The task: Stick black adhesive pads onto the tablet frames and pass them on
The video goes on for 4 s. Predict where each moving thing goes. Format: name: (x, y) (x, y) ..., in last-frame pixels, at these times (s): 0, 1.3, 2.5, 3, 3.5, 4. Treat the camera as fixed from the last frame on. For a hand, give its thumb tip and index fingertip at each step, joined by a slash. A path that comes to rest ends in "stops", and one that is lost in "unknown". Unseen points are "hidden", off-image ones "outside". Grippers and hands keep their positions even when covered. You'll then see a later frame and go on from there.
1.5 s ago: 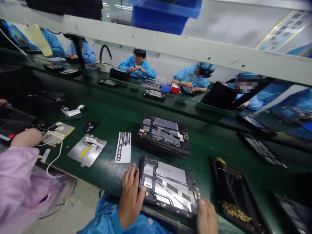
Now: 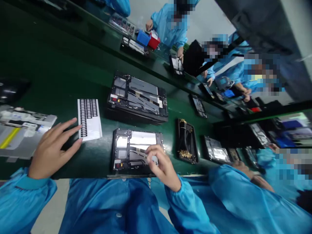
small black adhesive pad: (146, 153) (139, 165) hidden hidden hidden hidden
small black adhesive pad: hidden hidden hidden hidden (81, 132) (161, 138)
left hand: (82, 142)/(84, 129) (135, 168)/(137, 169) (130, 169)/(131, 166) (81, 139)/(85, 128) (79, 142)/(78, 120) (85, 138)/(84, 121)
right hand: (149, 159)/(148, 162) (143, 171)/(139, 169) (142, 177)/(140, 167) (121, 164)/(115, 160) (83, 140)/(84, 137) (163, 145)/(161, 148)

